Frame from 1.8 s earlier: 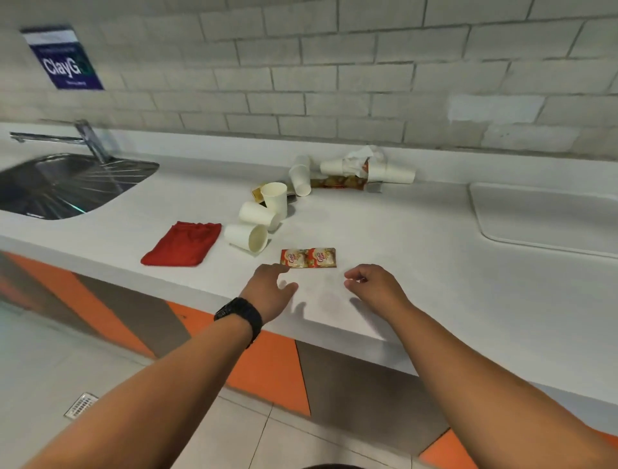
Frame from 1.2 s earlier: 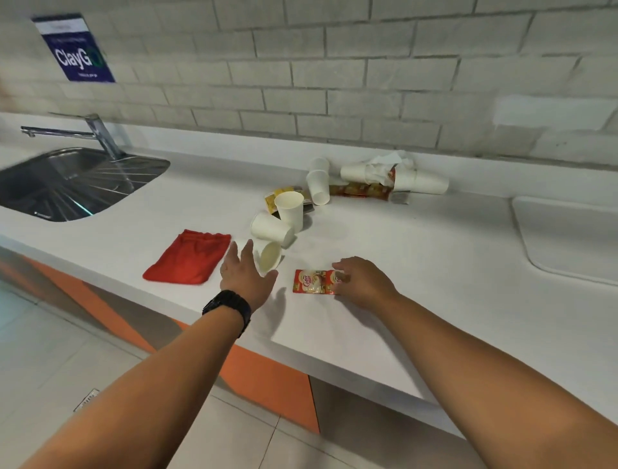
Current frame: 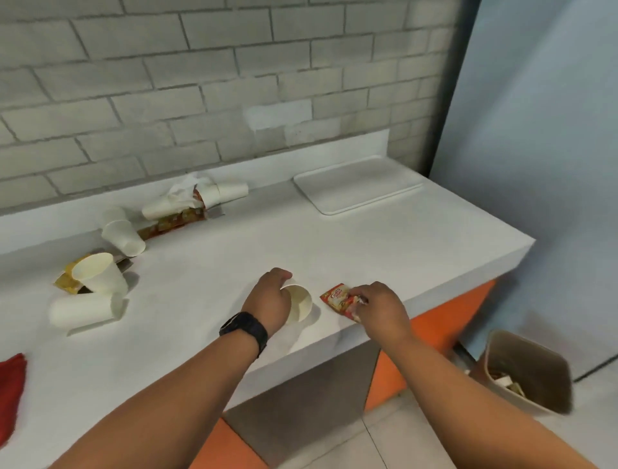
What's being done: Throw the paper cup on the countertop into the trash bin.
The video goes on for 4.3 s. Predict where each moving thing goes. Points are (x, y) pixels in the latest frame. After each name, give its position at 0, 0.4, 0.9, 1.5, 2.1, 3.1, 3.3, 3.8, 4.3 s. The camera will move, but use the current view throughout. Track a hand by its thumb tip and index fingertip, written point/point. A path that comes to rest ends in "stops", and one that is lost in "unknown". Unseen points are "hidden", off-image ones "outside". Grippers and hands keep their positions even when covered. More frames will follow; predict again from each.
red creamer sachet: (343, 301) (490, 339) (555, 379) (521, 369) (521, 369) hidden hidden hidden hidden
white paper cup: (295, 303) (458, 321) (485, 359) (550, 370) stops
left hand: (279, 290)/(290, 274) (450, 304)/(466, 295) (487, 345)/(485, 339) (542, 339)/(522, 329) (497, 310)/(484, 306) (244, 310)/(244, 311) (198, 325)/(195, 319) (122, 314)/(109, 306) (68, 313)/(31, 321)
right hand: (358, 302)/(350, 289) (505, 339)/(495, 326) (582, 373)/(574, 368) (598, 384)/(591, 387) (543, 324)/(539, 325) (296, 288)/(296, 297) (263, 300)/(263, 307) (222, 284)/(220, 288) (145, 278)/(144, 263)

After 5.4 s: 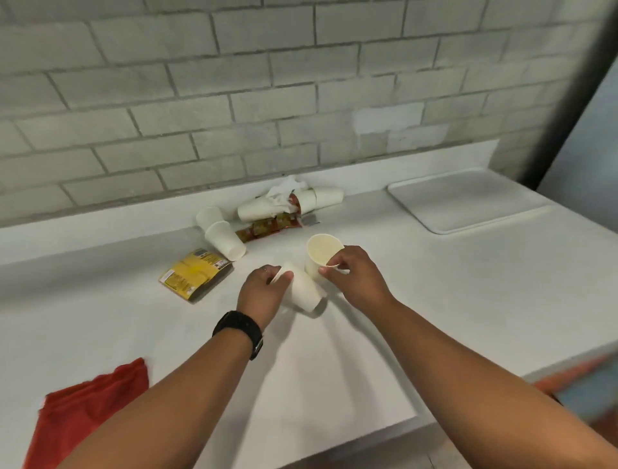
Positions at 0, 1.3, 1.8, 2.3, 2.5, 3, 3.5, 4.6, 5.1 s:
white paper cup: (301, 288) outside outside stops
white paper cup: (323, 256) outside outside stops
left hand: (291, 271)/(291, 281) outside outside outside outside (523, 299)/(516, 294) (335, 296)/(334, 294) (204, 278)/(186, 271) (197, 275)/(167, 262)
right hand: (320, 270)/(329, 270) outside outside outside outside (553, 296)/(547, 299) (383, 291)/(381, 297) (274, 262)/(274, 262) (211, 248)/(240, 222)

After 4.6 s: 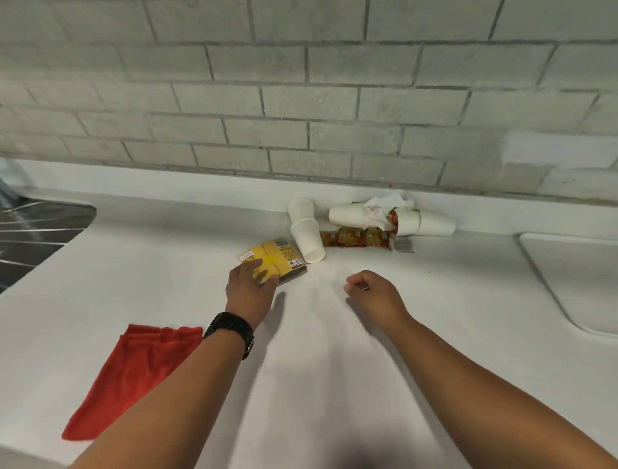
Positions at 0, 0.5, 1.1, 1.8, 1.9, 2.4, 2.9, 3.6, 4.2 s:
flattened yellow box: (274, 261) (276, 264) (282, 272) (396, 326) (441, 354) outside outside outside outside
white paper cup: (309, 240) (306, 235) (320, 241) (459, 320) (513, 354) outside outside outside outside
left hand: (273, 275)/(260, 261) (270, 266)/(249, 241) (269, 251)/(270, 242) (389, 297)/(385, 299) (435, 322)/(431, 323) outside outside outside outside
right hand: (347, 285)/(347, 284) (291, 244)/(327, 225) (305, 249)/(325, 236) (438, 325)/(478, 309) (491, 360)/(537, 344) outside outside outside outside

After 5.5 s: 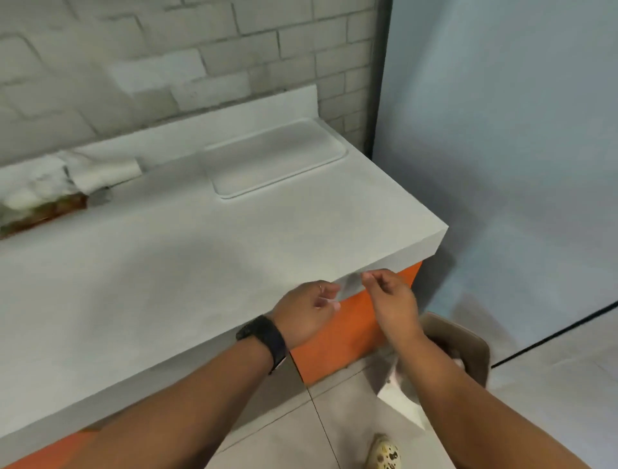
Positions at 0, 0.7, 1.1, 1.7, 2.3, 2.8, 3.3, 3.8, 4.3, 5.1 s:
white paper cup: outside outside outside outside outside outside (17, 217) (154, 216) (321, 242) (461, 337)
small tea bag: outside outside outside outside outside outside outside (103, 250) (279, 257) (401, 316)
left hand: (336, 302)/(341, 286) (83, 308)/(92, 295) (24, 293)/(31, 285) outside outside outside outside (101, 247)/(101, 249) (278, 248)/(278, 249) (398, 317)/(401, 316)
right hand: (364, 274)/(359, 280) (161, 277)/(160, 284) (92, 270)/(90, 273) outside outside outside outside/(18, 204) (140, 236)/(163, 204) (311, 264)/(339, 238) (465, 348)/(484, 345)

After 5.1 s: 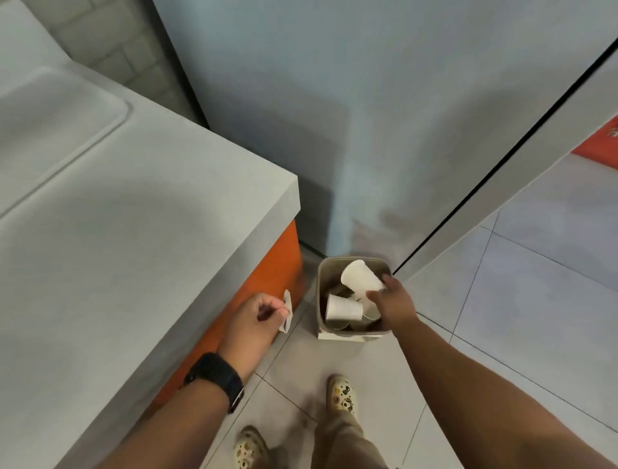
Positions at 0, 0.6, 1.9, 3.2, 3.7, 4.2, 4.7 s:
small tea bag: (286, 311) (345, 277) hidden hidden hidden hidden hidden
left hand: (284, 314)/(285, 315) (329, 275)/(307, 262) outside outside outside outside outside
right hand: (367, 293)/(382, 277) (389, 297)/(389, 291) (15, 275)/(13, 267) outside outside outside outside

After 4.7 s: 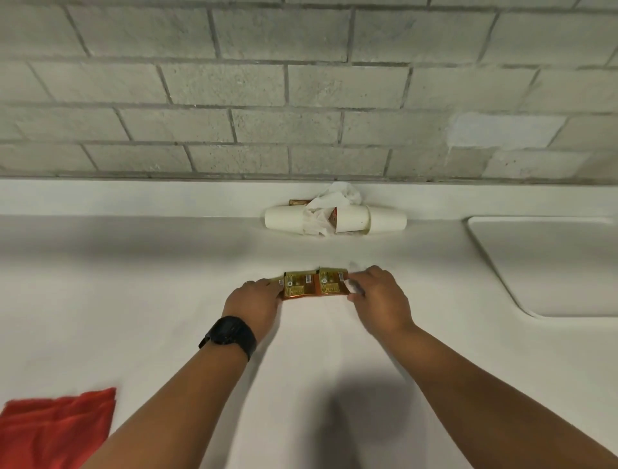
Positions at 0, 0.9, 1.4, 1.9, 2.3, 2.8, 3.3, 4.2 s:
gold and red sachet strip: (295, 284) (295, 296) (310, 301) (463, 355) outside outside outside outside
red creamer sachet: (334, 281) (325, 290) (367, 291) (529, 359) outside outside outside outside
left hand: (279, 289)/(281, 282) (285, 305)/(280, 293) (283, 303)/(286, 303) (423, 340)/(439, 333) outside outside outside outside
right hand: (352, 292)/(349, 277) (332, 295)/(322, 279) (385, 301)/(380, 299) (551, 391)/(550, 383) outside outside outside outside

